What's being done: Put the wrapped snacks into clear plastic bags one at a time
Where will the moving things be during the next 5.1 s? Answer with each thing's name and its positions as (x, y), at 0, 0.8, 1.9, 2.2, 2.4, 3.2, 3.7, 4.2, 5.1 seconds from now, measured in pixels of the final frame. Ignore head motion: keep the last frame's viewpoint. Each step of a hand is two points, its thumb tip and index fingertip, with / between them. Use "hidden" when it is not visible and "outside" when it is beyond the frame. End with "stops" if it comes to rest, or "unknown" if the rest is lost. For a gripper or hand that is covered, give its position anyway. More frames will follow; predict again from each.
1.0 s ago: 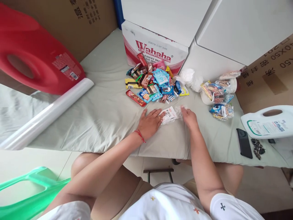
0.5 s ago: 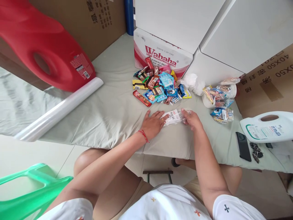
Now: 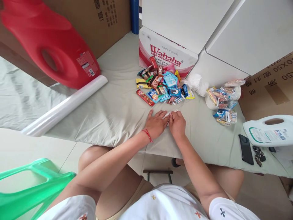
white snack packet in clear plastic: (168, 116) (176, 116) (174, 116) (173, 117) (170, 120) (165, 116) (167, 113) (162, 115) (171, 122)
left hand: (167, 121)/(171, 117) (171, 121)/(176, 114) (171, 122)/(173, 114) (171, 127)/(172, 113) (169, 124)/(171, 112) (167, 113)/(165, 109) (162, 111)/(162, 107) (170, 116)/(165, 112) (173, 118)/(172, 115)
right hand: (171, 114)/(168, 115) (167, 127)/(165, 119) (166, 136)/(170, 120) (179, 131)/(175, 122) (176, 124)/(171, 113) (171, 116)/(167, 113) (172, 115)/(171, 110) (169, 121)/(166, 114) (177, 127)/(173, 124)

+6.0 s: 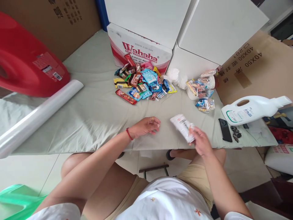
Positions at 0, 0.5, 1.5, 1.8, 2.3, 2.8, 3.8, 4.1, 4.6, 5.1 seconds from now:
white snack packet in clear plastic: (184, 128) (208, 97) stops
clear plastic bag: hidden hidden hidden (175, 109) (184, 109) (176, 107) (169, 110) (168, 112) (164, 110) (166, 115)
crumpled wad of clear plastic bags: (174, 75) (174, 75) (174, 98) (174, 105) (161, 108) (182, 96) stops
left hand: (162, 127)/(161, 126) (158, 123)/(156, 124) (151, 115)/(150, 115) (154, 112)/(153, 115) (163, 114)/(154, 111) (167, 106)/(165, 107) (167, 113)/(161, 112) (162, 106)/(161, 108) (159, 105)/(153, 106) (161, 105)/(155, 108)
right hand: (190, 129)/(188, 130) (199, 109)/(198, 112) unknown

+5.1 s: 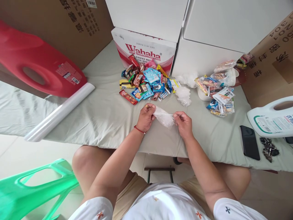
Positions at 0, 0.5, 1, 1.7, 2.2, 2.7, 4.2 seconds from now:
clear plastic bag: (164, 117) (175, 116) (165, 116) (180, 124) (178, 135) (166, 132) (154, 129)
left hand: (157, 106)/(153, 108) (155, 104)/(155, 109) (162, 110)/(157, 114) (159, 109)/(158, 116) (172, 130)/(171, 125) (143, 117)/(141, 117) (144, 112)/(144, 120)
right hand: (174, 115)/(173, 116) (187, 110)/(187, 113) (182, 113)/(182, 115) (189, 114)/(189, 116) (187, 122)/(184, 122) (195, 121)/(193, 123) (172, 118)/(174, 121)

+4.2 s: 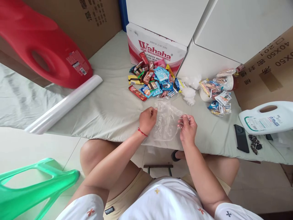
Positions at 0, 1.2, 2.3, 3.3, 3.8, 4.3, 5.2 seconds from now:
light blue snack packet: (162, 74) (162, 74) (162, 74) (161, 70) (162, 71) (164, 71) (165, 119)
clear plastic bag: (165, 124) (177, 122) (166, 123) (168, 124) stops
left hand: (156, 108)/(154, 116) (162, 119)/(167, 114) (158, 117)/(155, 107) (157, 120)/(153, 109) unknown
right hand: (184, 114)/(184, 118) (166, 108)/(162, 110) (164, 110)/(162, 102) (159, 66)/(165, 68) unknown

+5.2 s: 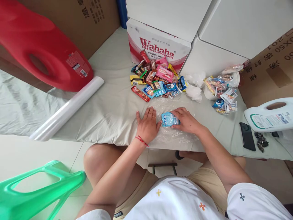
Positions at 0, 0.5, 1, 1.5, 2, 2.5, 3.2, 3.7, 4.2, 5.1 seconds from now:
left hand: (161, 120)/(157, 110) (161, 120)/(157, 110) (159, 119)/(156, 109) (159, 119)/(154, 108) (156, 117)/(151, 101) (149, 121)/(157, 120) (162, 115)/(172, 114) (166, 108)/(173, 105) (167, 122)/(173, 119) (167, 124)/(173, 121)
right hand: (172, 127)/(169, 112) (172, 127)/(172, 113) (171, 106)/(170, 99) (171, 112)/(169, 113) (175, 124)/(163, 125) (176, 126)/(164, 127) (175, 126)/(164, 127) (175, 127)/(165, 126) (178, 125)/(170, 126) (184, 128)/(179, 127)

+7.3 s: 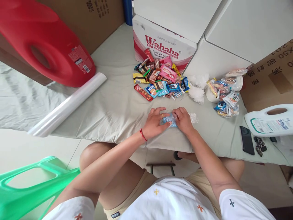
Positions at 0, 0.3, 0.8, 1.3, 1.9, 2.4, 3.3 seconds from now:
light blue snack packet: (169, 120) (170, 120) (169, 119) (173, 122) (175, 119) (176, 119) (170, 119)
clear plastic bag: (173, 120) (172, 120) (168, 120) (175, 121) (178, 118) (180, 117) (170, 119)
left hand: (170, 122)/(170, 119) (165, 114)/(163, 116) (145, 115)/(145, 116) (169, 128)/(174, 119) (174, 126)/(175, 120) (170, 125)/(175, 120) (159, 125)/(157, 121)
right hand: (174, 113)/(171, 114) (174, 113)/(172, 114) (173, 113)/(171, 114) (174, 112)/(172, 113) (185, 113)/(187, 112) (181, 110)/(183, 111) (165, 130)/(167, 118)

